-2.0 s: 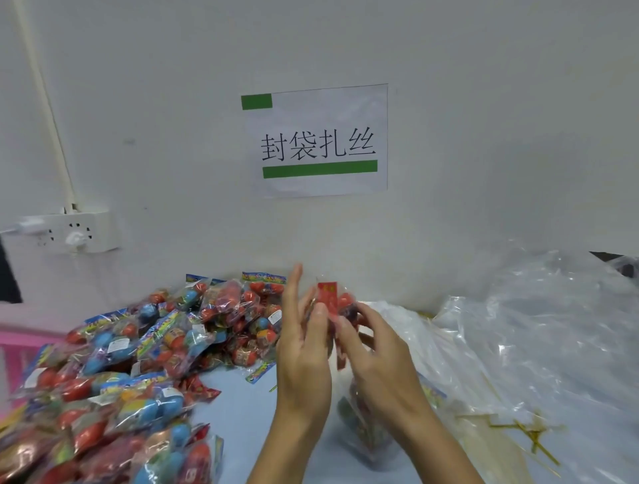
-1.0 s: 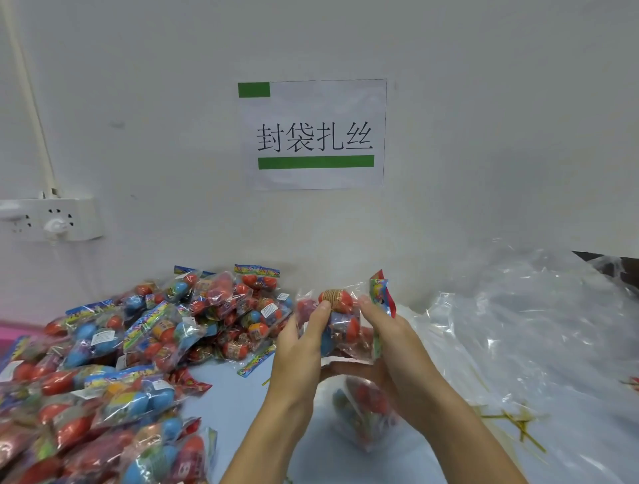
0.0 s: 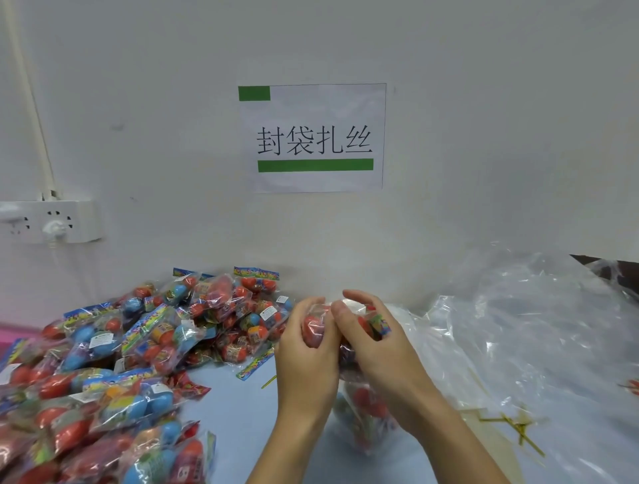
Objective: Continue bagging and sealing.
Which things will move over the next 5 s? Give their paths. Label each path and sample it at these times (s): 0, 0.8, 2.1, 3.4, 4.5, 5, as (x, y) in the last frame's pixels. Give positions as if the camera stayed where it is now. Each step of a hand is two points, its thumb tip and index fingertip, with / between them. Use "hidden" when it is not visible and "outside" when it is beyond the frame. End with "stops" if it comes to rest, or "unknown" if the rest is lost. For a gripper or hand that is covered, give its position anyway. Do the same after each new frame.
bunch of toy egg packets: (342, 331) (358, 333) (423, 293) (426, 311) (383, 328) (366, 359)
clear plastic bag of toy packets: (365, 414) (365, 414) (365, 414) (341, 419) (326, 411) (325, 415)
left hand: (337, 298)/(332, 299) (326, 301)/(340, 290) (341, 321)/(329, 316) (322, 359)/(320, 362) (321, 349)/(338, 343) (332, 326)/(326, 337)
right hand: (338, 308)/(337, 291) (353, 295)/(349, 316) (417, 273)/(418, 279) (421, 287)/(433, 294) (372, 309)/(385, 309) (346, 358)/(358, 348)

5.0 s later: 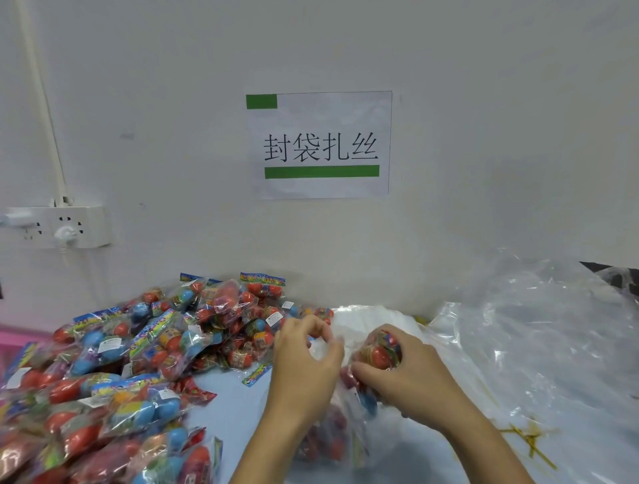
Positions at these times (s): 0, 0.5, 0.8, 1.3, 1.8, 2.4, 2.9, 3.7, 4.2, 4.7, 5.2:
bunch of toy egg packets: (372, 367) (373, 372) (366, 368) (362, 368) (357, 386) (346, 377) (334, 381) (347, 381) (348, 395) (346, 411) (342, 416)
clear plastic bag of toy packets: (332, 424) (329, 428) (330, 415) (331, 411) (337, 420) (319, 410) (318, 414) (335, 406) (332, 413) (335, 421) (333, 421)
left hand: (339, 334)/(333, 344) (351, 334)/(360, 335) (329, 314)/(344, 310) (332, 314)/(351, 319) (345, 330)/(360, 334) (278, 379)/(283, 361) (284, 400)/(271, 404) (350, 337)/(357, 318) (349, 334)/(365, 327) (358, 341)/(369, 337) (363, 346)/(373, 341)
right hand: (353, 366)/(365, 356) (346, 343)/(341, 355) (352, 339)/(344, 348) (346, 322)/(325, 324) (324, 355)/(315, 365) (327, 367)/(312, 363) (326, 355)/(309, 362) (336, 339)/(315, 338) (334, 360)/(311, 366) (323, 372)/(315, 371) (329, 378)/(313, 376)

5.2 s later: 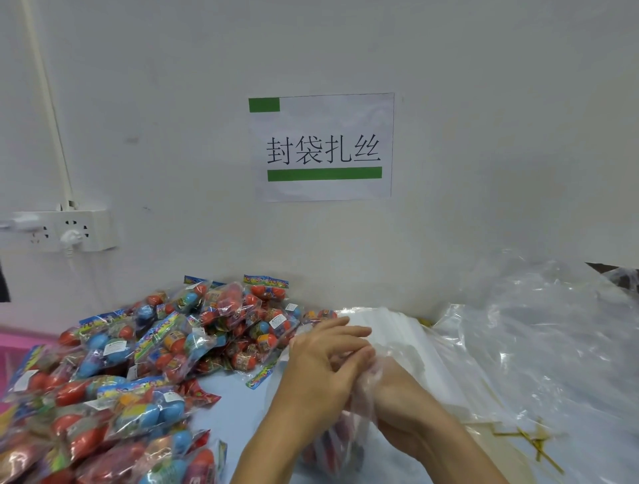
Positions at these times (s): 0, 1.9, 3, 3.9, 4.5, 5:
clear plastic bag of toy packets: (337, 424) (350, 419) (337, 395) (344, 388) (340, 387) (334, 386)
left hand: (367, 349)/(377, 344) (328, 346)/(336, 333) (280, 356)/(265, 348) (275, 303)/(289, 340) (273, 308)/(289, 346) (268, 292)/(281, 310)
right hand: (333, 381)/(317, 379) (334, 348)/(332, 332) (374, 391)/(381, 374) (401, 314)/(399, 294) (404, 301)/(406, 286) (362, 348)/(357, 344)

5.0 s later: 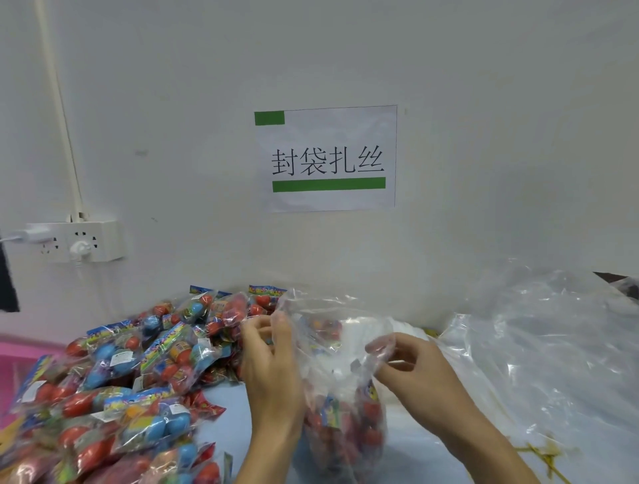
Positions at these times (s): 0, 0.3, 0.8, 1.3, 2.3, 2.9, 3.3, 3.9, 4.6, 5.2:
clear plastic bag of toy packets: (339, 399) (348, 400) (366, 403) (363, 398) (370, 398) (346, 393) (353, 399) (361, 417) (370, 388) (356, 359)
left hand: (274, 304)/(286, 322) (295, 338)/(293, 337) (336, 351)/(339, 327) (291, 340)/(304, 314) (349, 387)/(357, 328) (329, 320)/(337, 328) (329, 320)/(333, 330) (379, 365)/(382, 361) (361, 344)/(348, 329) (325, 324)/(307, 333)
right hand: (368, 360)/(363, 356) (392, 342)/(388, 337) (396, 333)/(392, 316) (439, 340)/(438, 317) (448, 336)/(449, 309) (441, 351)/(425, 328) (342, 434)/(337, 341) (334, 395)/(324, 369) (384, 336)/(375, 337) (372, 322)/(357, 337)

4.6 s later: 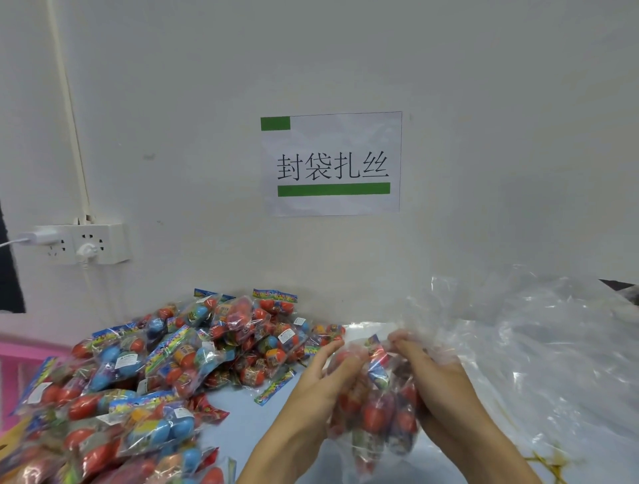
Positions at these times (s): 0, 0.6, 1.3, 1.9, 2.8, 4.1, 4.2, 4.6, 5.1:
clear plastic bag of toy packets: (375, 394) (361, 365) (373, 401) (373, 402) (357, 397) (376, 408) (376, 409) (378, 394) (379, 405)
left hand: (367, 349)/(353, 334) (330, 329)/(311, 338) (371, 448)/(354, 365) (369, 416)/(354, 376) (347, 382)/(346, 363) (362, 384)/(344, 346) (352, 434)/(340, 357) (360, 411)/(330, 338) (347, 398)/(353, 375)
right hand: (389, 342)/(380, 343) (378, 328)/(362, 342) (380, 470)/(364, 383) (395, 353)/(413, 374) (400, 388)/(400, 397) (438, 365)/(416, 360) (440, 395)/(407, 381) (428, 414)/(393, 380) (413, 424)/(393, 408)

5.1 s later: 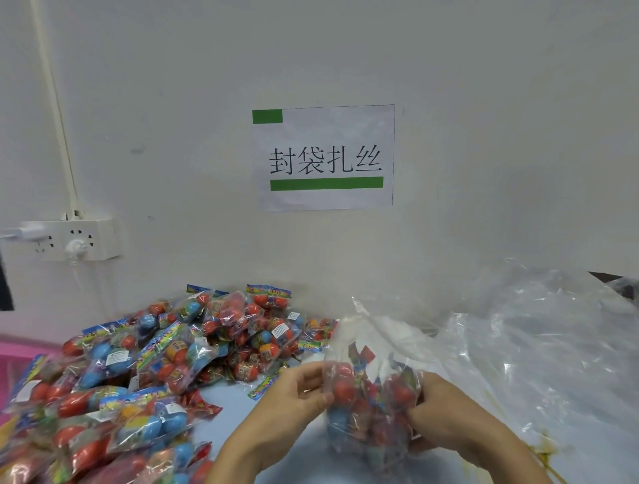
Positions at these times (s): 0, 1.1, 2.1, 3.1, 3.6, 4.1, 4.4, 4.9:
clear plastic bag of toy packets: (371, 397) (366, 382) (369, 413) (379, 420) (374, 420) (361, 425) (357, 430) (343, 431)
left hand: (340, 391)/(345, 368) (318, 336)/(323, 338) (342, 334)/(349, 328) (369, 359)/(375, 369) (356, 337)/(365, 343) (344, 323)/(353, 319) (351, 334)/(360, 330) (342, 329)/(351, 325)
right hand: (405, 416)/(386, 400) (406, 356)/(397, 362) (389, 358)/(387, 383) (422, 387)/(399, 390) (420, 378)/(415, 396) (389, 383)/(334, 395) (370, 392)/(363, 400) (338, 391)/(347, 401)

